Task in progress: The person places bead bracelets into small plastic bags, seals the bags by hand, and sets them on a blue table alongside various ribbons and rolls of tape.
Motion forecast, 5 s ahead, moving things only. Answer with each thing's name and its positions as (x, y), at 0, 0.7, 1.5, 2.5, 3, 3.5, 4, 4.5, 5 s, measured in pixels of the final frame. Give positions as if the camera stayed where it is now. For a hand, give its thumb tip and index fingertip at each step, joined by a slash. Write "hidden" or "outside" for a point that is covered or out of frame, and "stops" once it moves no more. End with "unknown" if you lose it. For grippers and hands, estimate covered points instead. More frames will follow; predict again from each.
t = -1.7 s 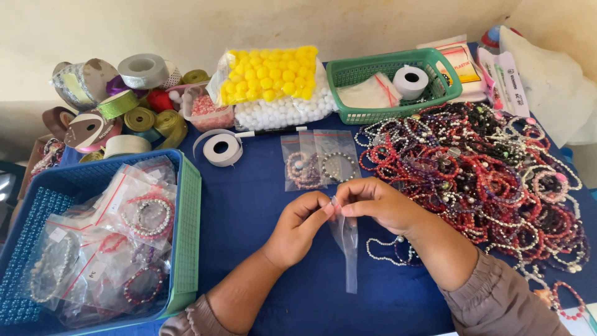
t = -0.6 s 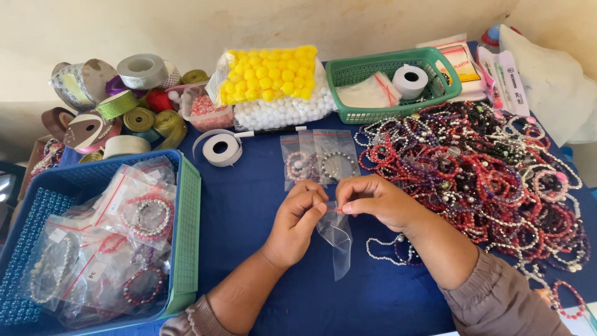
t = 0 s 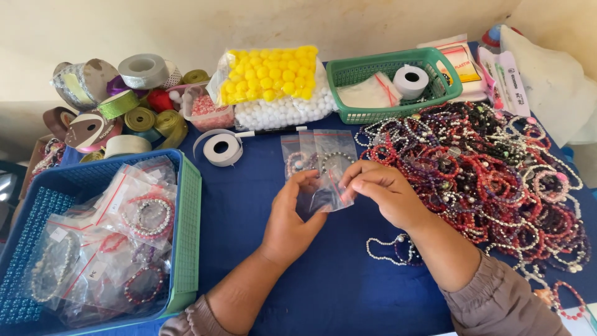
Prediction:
small clear zip bag: (326, 193) (328, 191) (318, 190) (331, 211) (328, 206) (333, 212) (357, 227) stops
left hand: (327, 210)/(316, 175) (322, 205)/(313, 181) (319, 199)/(298, 166) (347, 229)/(337, 183) (338, 214)/(331, 193) (327, 210)/(330, 204) (356, 229)/(359, 188) (441, 195)/(438, 180) (488, 148)/(490, 143)
right hand: (357, 187)/(349, 198) (351, 199)/(338, 174) (348, 199)/(338, 174) (339, 199)/(340, 185) (339, 202)/(343, 196) (343, 193)/(346, 186) (364, 188)/(365, 177) (455, 148)/(458, 138) (512, 150)/(509, 144)

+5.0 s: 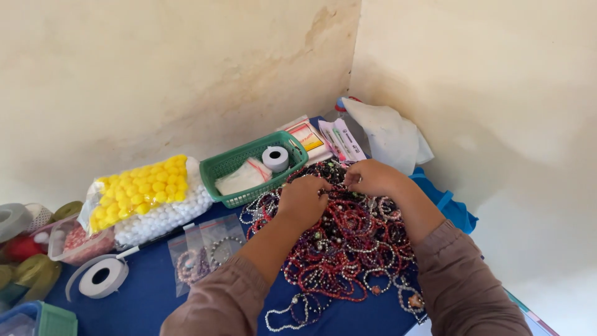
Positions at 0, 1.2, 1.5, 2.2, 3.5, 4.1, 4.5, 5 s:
black bead bracelet with green bead: hidden (345, 169) (342, 173) (290, 212) (195, 301) (190, 291) (190, 281) (191, 280)
left hand: (326, 197)/(326, 192) (344, 172)/(341, 169) (334, 161)/(335, 156) (281, 204)/(279, 191) (160, 318)/(160, 315) (146, 314)/(153, 305) (152, 311)/(148, 299) (155, 304)/(148, 279)
right hand: (352, 189)/(350, 185) (354, 182)/(351, 178) (351, 166)/(344, 164) (293, 205)/(284, 199) (221, 282)/(212, 265) (226, 264)/(222, 254) (232, 249)/(229, 242) (232, 256)/(226, 249)

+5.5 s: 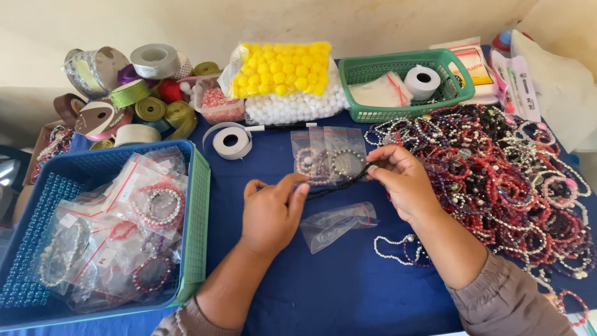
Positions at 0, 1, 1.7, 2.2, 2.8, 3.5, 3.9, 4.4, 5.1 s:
black bead bracelet with green bead: (338, 187) (333, 197) (333, 198) (332, 200) (332, 199) (324, 198) (331, 182) (335, 178) (339, 202)
left hand: (306, 187)/(304, 182) (334, 202)/(329, 195) (333, 201)/(328, 195) (333, 199)/(328, 193) (330, 199)/(328, 194) (344, 214)/(336, 185) (325, 200)/(323, 194) (304, 183)/(304, 178) (336, 212)/(345, 183)
right hand: (371, 171)/(371, 159) (344, 197)/(334, 186) (342, 196)/(339, 186) (347, 190)/(340, 179) (343, 197)/(341, 181) (349, 189)/(349, 182) (371, 168)/(371, 159) (381, 165)/(377, 156) (350, 205)/(334, 172)

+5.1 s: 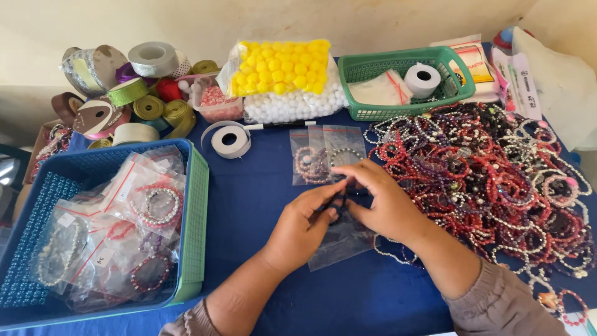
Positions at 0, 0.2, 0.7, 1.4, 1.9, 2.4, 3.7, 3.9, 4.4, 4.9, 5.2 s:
small clear zip bag: (341, 243) (341, 243) (352, 235) (341, 211) (331, 201) (329, 203) (329, 205) (323, 209) (333, 205) (334, 197) (336, 207)
black bead bracelet with green bead: (338, 202) (345, 208) (382, 172) (390, 167) (375, 162) (344, 187) (333, 199) (325, 202) (335, 199) (338, 194) (336, 204)
left hand: (334, 212)/(344, 183) (343, 218)/(353, 192) (370, 272)/(350, 197) (358, 230)/(338, 189) (352, 219)/(328, 179) (346, 216)/(326, 182) (350, 216)/(333, 186) (340, 205)/(322, 182) (347, 218)/(326, 172) (323, 196)/(325, 182) (321, 197)/(325, 184)
right hand: (349, 205)/(333, 171) (355, 206)/(331, 182) (386, 151)/(370, 158) (403, 141)/(380, 150) (382, 126)/(362, 145) (343, 184)/(333, 173) (340, 175)/(339, 171) (349, 182)/(342, 171) (349, 197)/(352, 164) (354, 195)/(360, 164) (354, 194)/(352, 174)

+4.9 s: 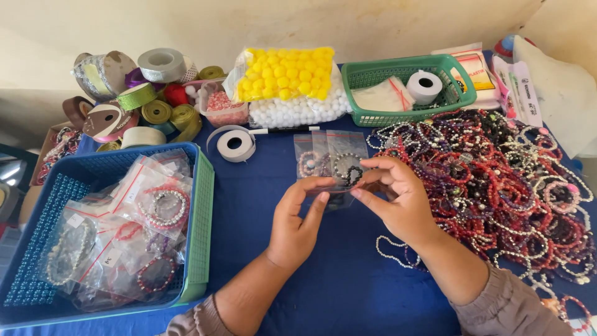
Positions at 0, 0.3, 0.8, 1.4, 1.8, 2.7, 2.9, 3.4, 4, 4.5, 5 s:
small clear zip bag: (338, 196) (339, 205) (336, 213) (341, 222) (339, 225) (342, 204) (343, 208) (335, 220) (331, 225) stops
black bead bracelet with green bead: (341, 193) (339, 204) (336, 224) (341, 233) (338, 235) (343, 216) (345, 222) (336, 234) (330, 237) stops
left hand: (326, 195)/(329, 181) (325, 196)/(328, 184) (326, 195)/(334, 177) (330, 202)/(328, 196) (330, 209)/(330, 204) (337, 214)/(340, 198) (346, 226)/(346, 198) (338, 218)/(340, 206) (334, 202)/(337, 198) stops
right hand: (357, 195)/(363, 165) (357, 194)/(355, 174) (352, 194)/(348, 186) (349, 199)/(348, 189) (348, 202)/(344, 196) (363, 182)/(361, 178) (361, 185)/(359, 181) (351, 201)/(345, 175) (352, 197)/(349, 179) (348, 201)/(346, 183) (349, 201)/(350, 186)

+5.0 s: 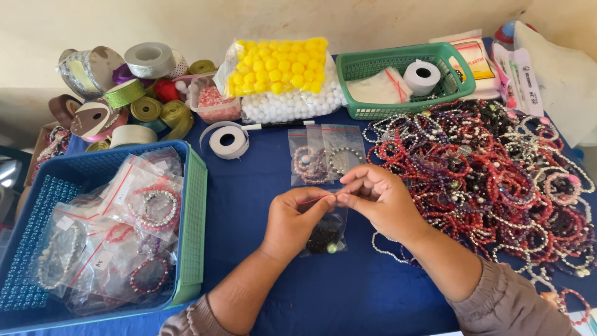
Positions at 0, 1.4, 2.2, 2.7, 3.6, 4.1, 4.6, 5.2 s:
small clear zip bag: (326, 224) (339, 220) (343, 223) (339, 224) (334, 223) (334, 223) (331, 227) (329, 223)
black bead bracelet with green bead: (325, 237) (339, 231) (343, 233) (337, 235) (333, 234) stops

